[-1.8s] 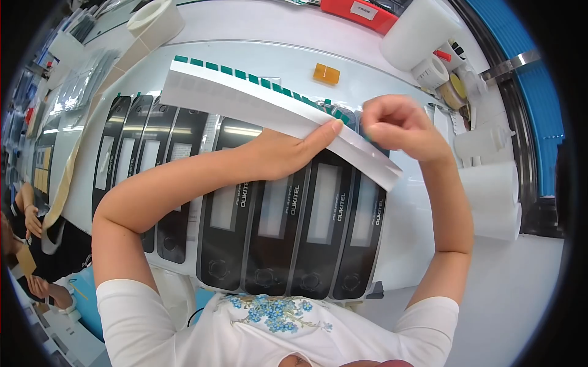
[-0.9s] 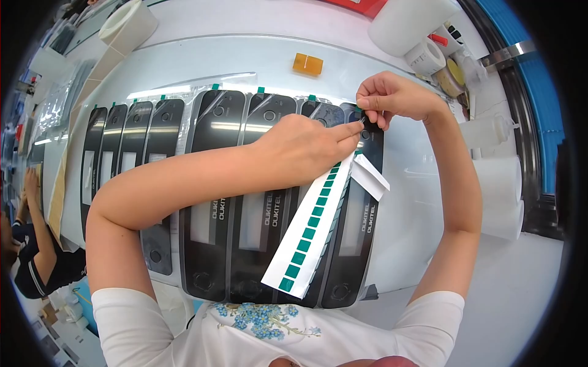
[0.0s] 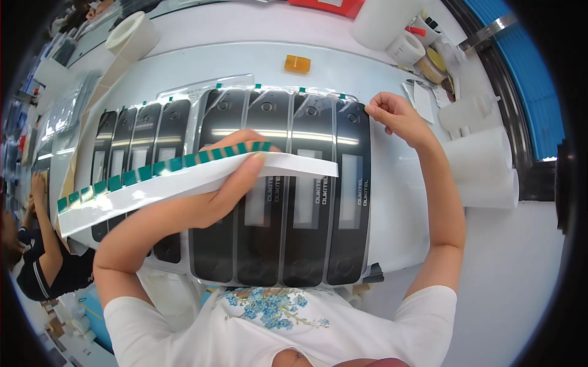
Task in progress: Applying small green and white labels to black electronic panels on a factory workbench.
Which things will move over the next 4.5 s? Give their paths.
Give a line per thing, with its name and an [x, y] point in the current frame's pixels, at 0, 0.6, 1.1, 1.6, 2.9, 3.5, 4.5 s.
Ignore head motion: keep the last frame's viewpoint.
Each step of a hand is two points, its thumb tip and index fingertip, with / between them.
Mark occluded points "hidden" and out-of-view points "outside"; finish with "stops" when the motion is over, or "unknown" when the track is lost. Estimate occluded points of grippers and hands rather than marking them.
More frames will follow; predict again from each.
white backing strip with green labels: [198, 176] [177, 220] [123, 204] [70, 181] [316, 111] [317, 108] [310, 164]
small orange scraper: [297, 64] [297, 64] [297, 64] [297, 64] [355, 95] [368, 87] [346, 98]
sheet of four black panels: [283, 188] [284, 186] [241, 182] [140, 183] [134, 176] stops
left hand: [254, 161]/[264, 151] [216, 209]/[229, 204] [129, 189]/[151, 174] [75, 174]/[80, 178] [326, 113]/[328, 106] [324, 111]/[324, 106] [307, 143]/[328, 121]
right hand: [369, 106]/[372, 112] [379, 103]/[380, 114] [360, 74]/[345, 70] [175, 108]/[190, 107] [361, 108]/[357, 83] [371, 87]/[356, 89] [354, 105]/[351, 94]

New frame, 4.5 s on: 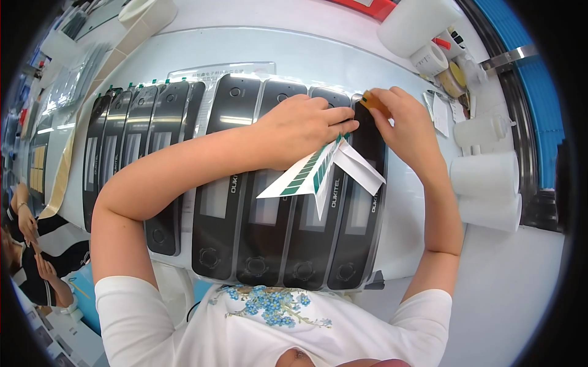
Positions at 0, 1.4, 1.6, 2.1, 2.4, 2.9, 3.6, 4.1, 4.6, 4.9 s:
white backing strip with green labels: [326, 165] [312, 113] [278, 170] [282, 172] [253, 149] [256, 116] [217, 110] [220, 102] [218, 167] [169, 147]
small orange scraper: [375, 103] [323, 87] [328, 86] [325, 86] [323, 77] [269, 78] [240, 71] [226, 69] [226, 78] [406, 101]
left hand: [326, 142]/[350, 123] [304, 110]/[298, 102] [294, 134]/[300, 111] [288, 136]/[302, 112] [260, 105]/[269, 87] [260, 109]/[259, 97] [224, 96]/[225, 88] [222, 99]/[216, 86] [228, 128]/[229, 110] [229, 126]/[228, 130]
right hand: [378, 110]/[376, 98] [338, 93]/[320, 76] [344, 93]/[323, 79] [342, 93]/[323, 78] [334, 82]/[320, 62] [290, 74]/[268, 61] [258, 72]/[236, 58] [246, 68]/[226, 58] [247, 74]/[229, 64] [410, 111]/[402, 89]

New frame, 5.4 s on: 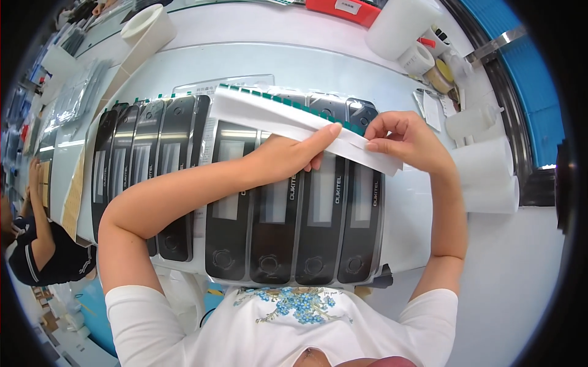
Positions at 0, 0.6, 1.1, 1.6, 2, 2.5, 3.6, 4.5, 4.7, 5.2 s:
white backing strip with green labels: [308, 124] [349, 150] [350, 172] [308, 109] [285, 104] [323, 166] [322, 178] [262, 127] [278, 143] [284, 167]
small orange scraper: [406, 117] [416, 136] stops
small green label: [364, 136] [359, 101] [353, 100] stops
small green label: hidden hidden hidden hidden [339, 105] [320, 89] stops
left hand: [338, 127]/[325, 157] [347, 135]/[352, 124] [334, 142]/[352, 128] [339, 110]/[327, 123] [316, 107]/[312, 124] [294, 133]/[312, 117] [297, 135]/[313, 120] [266, 116]/[267, 113] [263, 130]/[268, 109] [260, 130]/[275, 111]
right hand: [368, 144]/[367, 134] [358, 94]/[366, 99] [351, 97]/[358, 103] [363, 97]/[363, 107] [340, 102]/[345, 110] [322, 83]/[328, 92] [320, 89]/[327, 94] [287, 83]/[294, 89] [282, 75]/[294, 83] [277, 81]/[291, 87]

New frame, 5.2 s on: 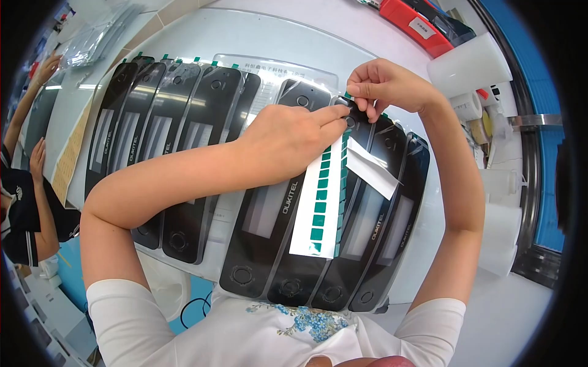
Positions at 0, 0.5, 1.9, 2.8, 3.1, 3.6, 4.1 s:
white backing strip with green labels: [331, 188] [295, 109] [292, 169] [265, 220] [246, 237] [198, 206] [98, 134]
sheet of four black panels: [326, 197] [326, 197] [326, 197] [322, 186] [323, 186] [344, 166] [159, 142]
small green label: [348, 95] [348, 95] [348, 95] [348, 95] [340, 92] [330, 14] hidden
small green label: hidden hidden [290, 75] [320, 90] [308, 86] [179, 29] hidden
left hand: [315, 138]/[337, 123] [330, 121]/[325, 123] [279, 127]/[289, 106] [285, 217]/[288, 221] [260, 229]/[276, 223] [194, 199]/[212, 187] [89, 133]/[96, 135]
right hand: [347, 89]/[358, 99] [355, 87]/[355, 97] [302, 70]/[310, 77] [426, 146]/[425, 148] [437, 135]/[430, 142] [478, 134]/[463, 102] [230, 79]/[258, 65]

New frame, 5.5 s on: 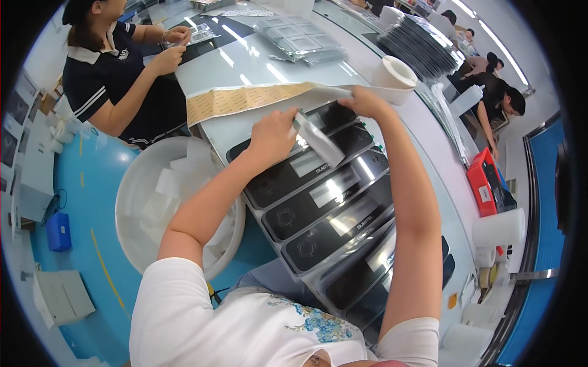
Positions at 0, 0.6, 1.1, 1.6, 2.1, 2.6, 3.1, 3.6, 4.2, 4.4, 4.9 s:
white backing strip with green labels: [314, 138] [335, 197] [326, 202] [289, 142] [277, 136] [364, 240] [370, 252] [369, 252] [348, 192] [378, 212] [423, 276]
sheet of four black panels: [317, 183] [338, 197] [345, 205] [323, 182] stops
sheet of four black panels: [377, 275] [377, 275] [377, 275] [377, 275] [377, 275] [385, 271] [390, 274] [390, 274] [392, 284] [384, 283] [378, 287]
left hand: [293, 129]/[295, 116] [302, 171]/[308, 162] [300, 178]/[311, 160] [291, 129]/[288, 132] [281, 123]/[282, 128] [377, 228]/[378, 235] [382, 246]/[377, 256] [382, 248]/[379, 254] [351, 181]/[357, 182] [381, 197]/[389, 206] [435, 292]/[424, 294]
right hand: [337, 103]/[349, 102] [367, 100]/[364, 108] [307, 135]/[300, 126] [354, 51]/[360, 55] [456, 202]/[458, 194] [444, 284]/[432, 290] [426, 294]/[433, 287] [429, 292]/[426, 287] [433, 312]/[439, 292] [425, 311]/[430, 296] [453, 298]/[460, 293]

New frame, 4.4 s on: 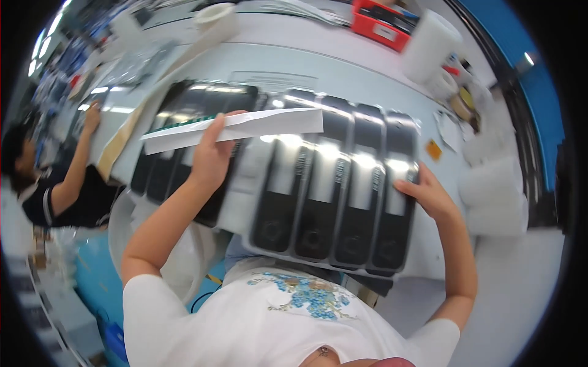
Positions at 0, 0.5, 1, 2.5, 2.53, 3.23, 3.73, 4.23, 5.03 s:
white backing strip with green labels: [234, 127] [348, 145] [402, 136] [373, 133] [375, 132] [353, 163] [340, 125] [331, 154] [304, 148]
small orange scraper: [434, 150] [436, 150] [402, 111] [374, 105] [374, 105] [374, 113] [345, 101] [338, 99] [303, 91]
left hand: [220, 114]/[245, 113] [374, 152]/[374, 164] [383, 133]/[377, 124] [353, 129]/[356, 112] [354, 127]/[356, 112] [336, 145]/[352, 124] [327, 113]/[328, 103] [319, 133]/[323, 118] [293, 120]/[297, 104]
right hand: [398, 182]/[400, 163] [436, 149]/[441, 139] [408, 124]/[405, 108] [383, 115]/[374, 100] [382, 114]/[373, 100] [381, 117]/[368, 104] [355, 104]/[342, 91] [349, 103]/[335, 90] [314, 92]/[299, 80]

